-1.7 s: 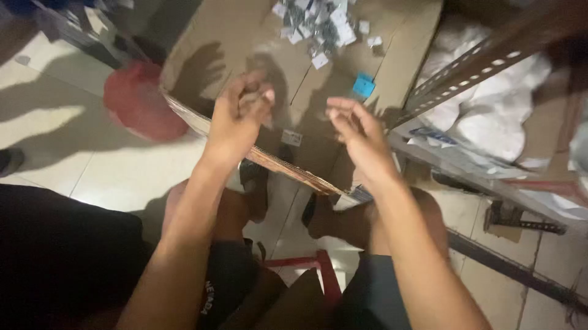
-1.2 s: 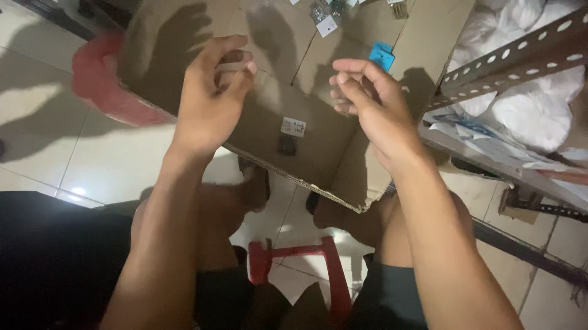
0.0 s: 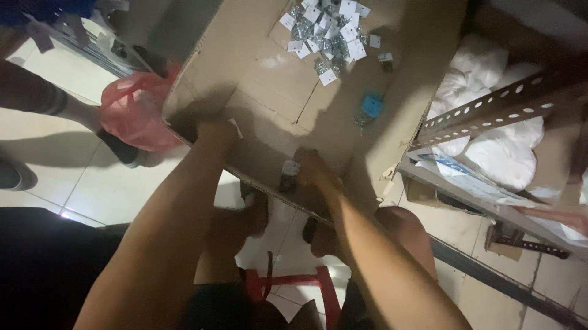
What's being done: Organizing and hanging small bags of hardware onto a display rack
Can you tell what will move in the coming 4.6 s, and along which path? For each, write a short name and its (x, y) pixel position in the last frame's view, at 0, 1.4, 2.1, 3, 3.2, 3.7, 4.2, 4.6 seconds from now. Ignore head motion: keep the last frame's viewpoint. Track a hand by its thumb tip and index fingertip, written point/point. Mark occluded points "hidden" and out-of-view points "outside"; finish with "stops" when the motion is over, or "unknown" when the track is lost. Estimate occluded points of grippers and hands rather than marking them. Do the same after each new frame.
bag of black screws with white label and pink writing: (233, 130) (282, 122) outside hidden hidden hidden hidden hidden
bag of black screws with white label marked 6x3/4 (50): (288, 176) (319, 149) outside hidden hidden hidden hidden hidden
left hand: (228, 131)/(225, 139) (276, 108)/(275, 104) outside unknown
right hand: (298, 179)/(299, 157) (329, 144)/(321, 136) outside unknown

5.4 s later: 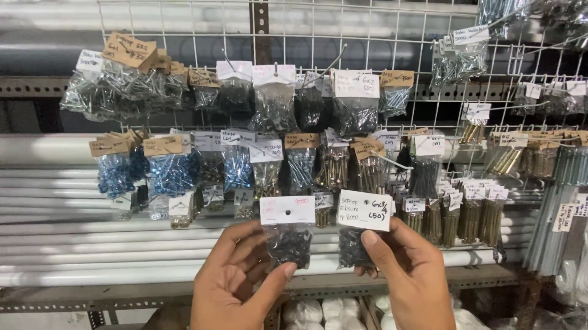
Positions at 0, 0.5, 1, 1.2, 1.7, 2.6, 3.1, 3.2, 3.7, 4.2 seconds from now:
bag of black screws with white label and pink writing: (288, 230) (289, 228) (257, 214) (233, 208) (179, 191) (218, 78) (213, 69) (202, 67) (219, 69) (223, 71)
bag of black screws with white label marked 6x3/4 (50): (362, 227) (361, 234) (316, 217) (296, 213) (262, 200) (292, 179) (301, 188) (298, 187) (302, 190) (294, 188)
left hand: (291, 264)/(265, 226) (293, 259)/(256, 211) (261, 243)/(253, 202) (237, 238)/(231, 193) (187, 226)/(180, 181) (223, 98)/(214, 61) (216, 95)/(202, 51) (209, 90)/(195, 50) (221, 88)/(213, 51) (224, 89)/(218, 52)
right hand: (369, 233)/(356, 223) (371, 234)/(394, 194) (312, 221)/(305, 205) (290, 218)/(286, 201) (257, 205)/(258, 188) (285, 182)/(283, 169) (294, 191)/(292, 176) (292, 191)/(288, 177) (297, 192)/(292, 180) (290, 189)/(288, 175)

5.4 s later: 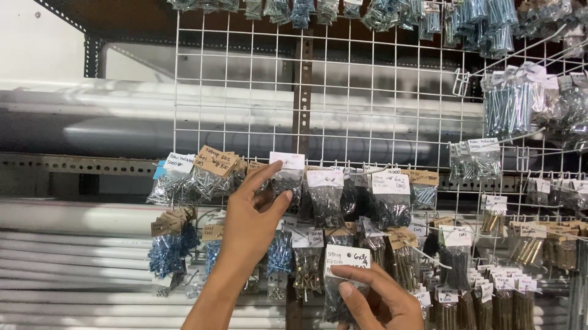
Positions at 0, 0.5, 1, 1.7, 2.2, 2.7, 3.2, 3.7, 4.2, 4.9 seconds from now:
bag of black screws with white label marked 6x3/4 (50): (346, 280) (337, 263) (323, 286) outside outside outside outside outside stops
left hand: (286, 194)/(281, 162) (290, 202)/(282, 166) (305, 273)/(310, 275) outside outside outside outside outside outside outside
right hand: (342, 285)/(335, 268) (334, 268)/(326, 248) (321, 284)/(339, 239) outside outside outside outside outside outside outside

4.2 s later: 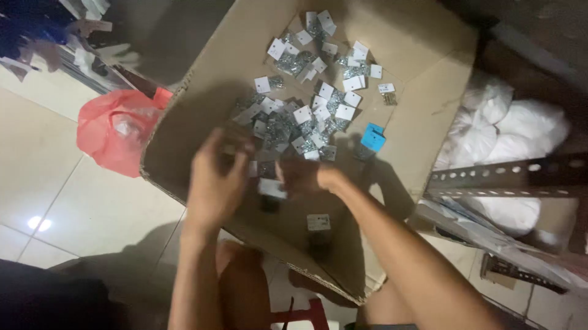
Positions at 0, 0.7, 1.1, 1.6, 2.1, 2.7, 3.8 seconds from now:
bag of black screws with white handwritten label: (271, 196) (320, 220) (314, 228) (314, 228) (314, 228) (314, 228) hidden
bag of silver screws with blue label: (370, 147) (370, 147) (370, 147) (360, 146) (340, 175) (391, 271) hidden
bag of silver screws with blue label: (375, 131) (375, 131) (375, 131) (361, 140) (347, 175) (419, 319) hidden
left hand: (246, 147)/(250, 141) (311, 207)/(307, 214) (297, 184)/(292, 180) (281, 177)/(287, 182) (321, 188)/(317, 175) (408, 306)/(406, 261) unknown
right hand: (283, 190)/(276, 181) (334, 189)/(354, 205) (338, 172)/(340, 180) (365, 146)/(367, 122) (356, 180)/(341, 167) (401, 263)/(397, 245) outside

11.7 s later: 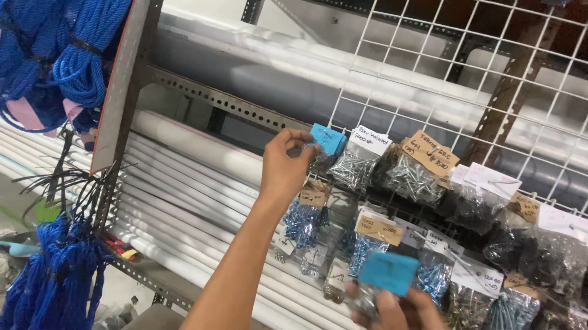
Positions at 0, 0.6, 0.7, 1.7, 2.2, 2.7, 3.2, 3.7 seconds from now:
bag of silver screws with blue label: hidden (322, 196) (315, 192) (312, 140) (313, 145) hidden hidden hidden
left hand: (318, 145)/(313, 141) (300, 160)/(308, 185) (302, 182)/(303, 200) (300, 132)/(304, 142) (306, 139)/(298, 135) unknown

